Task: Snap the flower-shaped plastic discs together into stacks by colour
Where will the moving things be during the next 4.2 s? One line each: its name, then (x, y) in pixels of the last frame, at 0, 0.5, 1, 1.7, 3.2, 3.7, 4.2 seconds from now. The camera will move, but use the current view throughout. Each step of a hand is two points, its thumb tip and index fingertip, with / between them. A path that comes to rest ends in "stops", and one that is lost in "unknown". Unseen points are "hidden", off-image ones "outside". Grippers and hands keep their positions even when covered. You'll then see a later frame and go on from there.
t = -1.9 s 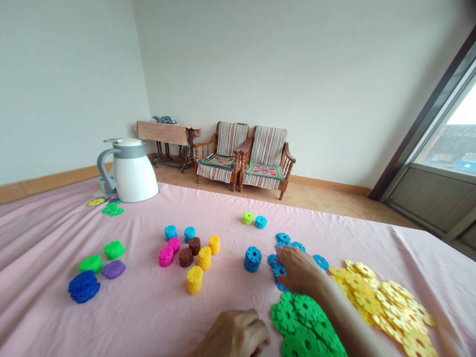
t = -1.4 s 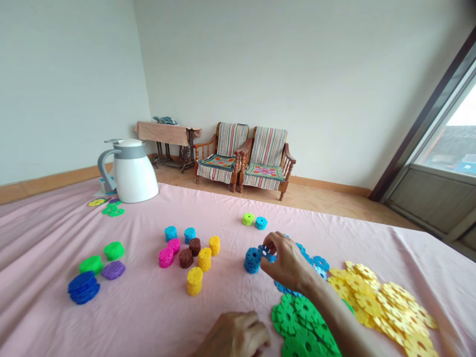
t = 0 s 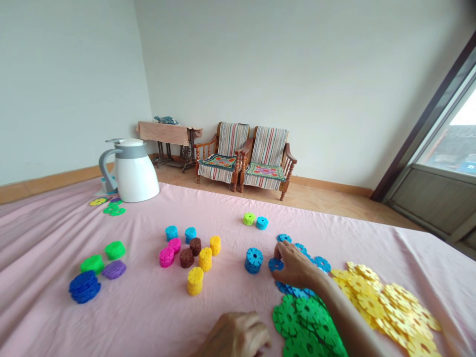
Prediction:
stack of blue flower discs: (254, 262) (254, 262) (254, 262) (255, 261) (254, 260) (251, 254) (242, 243)
blue flower disc: (276, 264) (256, 249) (254, 253) hidden hidden hidden hidden
left hand: outside/(265, 356) outside (248, 326)/(262, 327) (251, 263)/(252, 244) unknown
right hand: (279, 271)/(278, 261) (260, 259)/(257, 246) (270, 249)/(262, 243) (280, 266)/(272, 269) (280, 276)/(258, 276) (276, 269)/(254, 268) (265, 259)/(246, 253)

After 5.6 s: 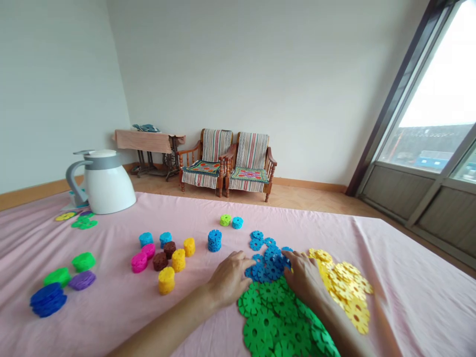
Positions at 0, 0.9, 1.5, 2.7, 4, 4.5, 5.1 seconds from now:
blue flower disc: (251, 271) (240, 271) (223, 269) (224, 271) hidden (216, 269) hidden
blue flower disc: hidden hidden (248, 275) (248, 275) (248, 275) (249, 281) (221, 267)
left hand: (250, 283)/(261, 267) (240, 285)/(246, 264) (222, 277)/(227, 267) (236, 277)/(238, 263) (237, 287)/(246, 266) (249, 297)/(254, 277) (225, 274)/(225, 264)
right hand: (288, 266)/(281, 254) (260, 261)/(258, 259) (267, 261)/(267, 261) (280, 269)/(277, 274) stops

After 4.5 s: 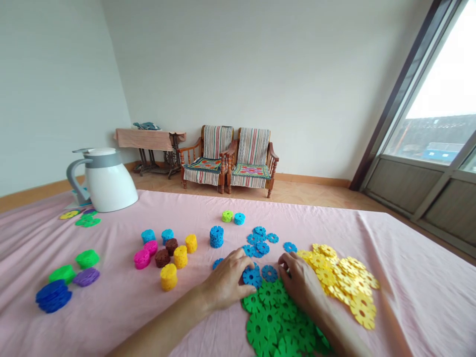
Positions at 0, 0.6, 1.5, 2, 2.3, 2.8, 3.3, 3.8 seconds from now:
blue flower disc: (251, 277) (224, 263) hidden hidden hidden hidden hidden hidden
blue flower disc: (239, 263) (239, 263) (241, 262) (230, 260) (220, 263) hidden hidden hidden
left hand: (252, 293)/(257, 273) (228, 270)/(227, 261) (236, 273)/(245, 260) (227, 268)/(230, 257) (216, 268)/(220, 263) (239, 276)/(253, 262) (243, 278)/(253, 265) (245, 281)/(248, 263)

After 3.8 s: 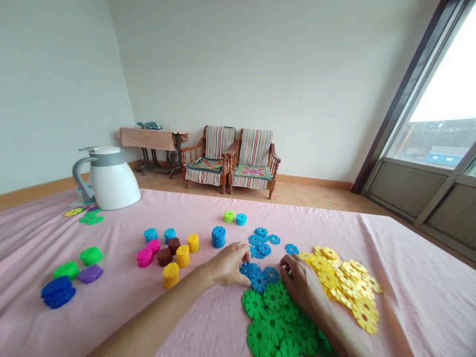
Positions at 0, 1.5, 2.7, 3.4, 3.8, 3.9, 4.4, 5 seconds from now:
blue flower disc: (246, 269) (223, 264) (222, 263) (222, 263) (222, 263) (222, 263) (222, 263) hidden
blue flower disc: (259, 284) (259, 284) (260, 282) (238, 275) (237, 288) (235, 302) (231, 306) (221, 262)
left hand: (246, 282)/(250, 264) (219, 275)/(227, 262) (262, 294)/(264, 283) (239, 289)/(241, 274) (237, 299)/(243, 289) (231, 311)/(240, 299) (226, 318)/(231, 304) (217, 269)/(219, 259)

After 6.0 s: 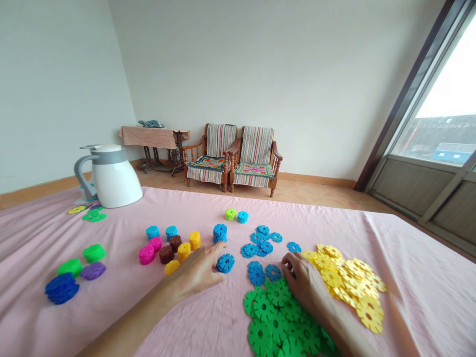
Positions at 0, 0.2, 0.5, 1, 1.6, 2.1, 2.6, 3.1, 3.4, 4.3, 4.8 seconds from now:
blue flower disc: (257, 276) (257, 276) (257, 276) (257, 276) (257, 276) (258, 276) (257, 279) (243, 260) (222, 254) hidden hidden
left hand: (220, 273)/(230, 256) (219, 272)/(225, 261) (216, 277)/(215, 271) (212, 279)/(219, 275) (228, 285)/(236, 280) (253, 288)/(263, 276) (254, 294)/(261, 274) (240, 273)/(247, 258) (220, 262)/(227, 250) (245, 274)/(253, 268) (254, 283)/(257, 268)
right hand: (286, 264)/(283, 269) (286, 264)/(282, 268) (273, 266)/(260, 270) (247, 269)/(235, 271) (297, 261)/(290, 261) (315, 261)/(308, 260) (314, 263)/(305, 261) (312, 263)/(303, 261) (310, 263)/(302, 263) stops

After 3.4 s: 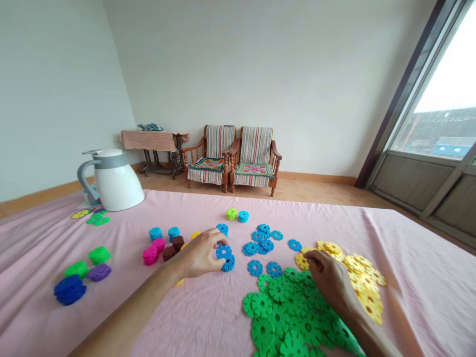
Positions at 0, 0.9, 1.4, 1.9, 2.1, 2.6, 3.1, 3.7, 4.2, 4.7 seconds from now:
blue flower disc: (255, 268) (255, 268) (257, 268) (242, 250) (228, 252) (228, 258) hidden hidden hidden hidden
left hand: (222, 260)/(229, 249) (246, 272)/(254, 265) (256, 281)/(258, 265) (239, 260)/(244, 247) (226, 260)/(232, 250) (228, 262)/(235, 252) (255, 255)/(254, 249) (253, 258)/(251, 247) (252, 255)/(252, 245) (251, 264)/(253, 256)

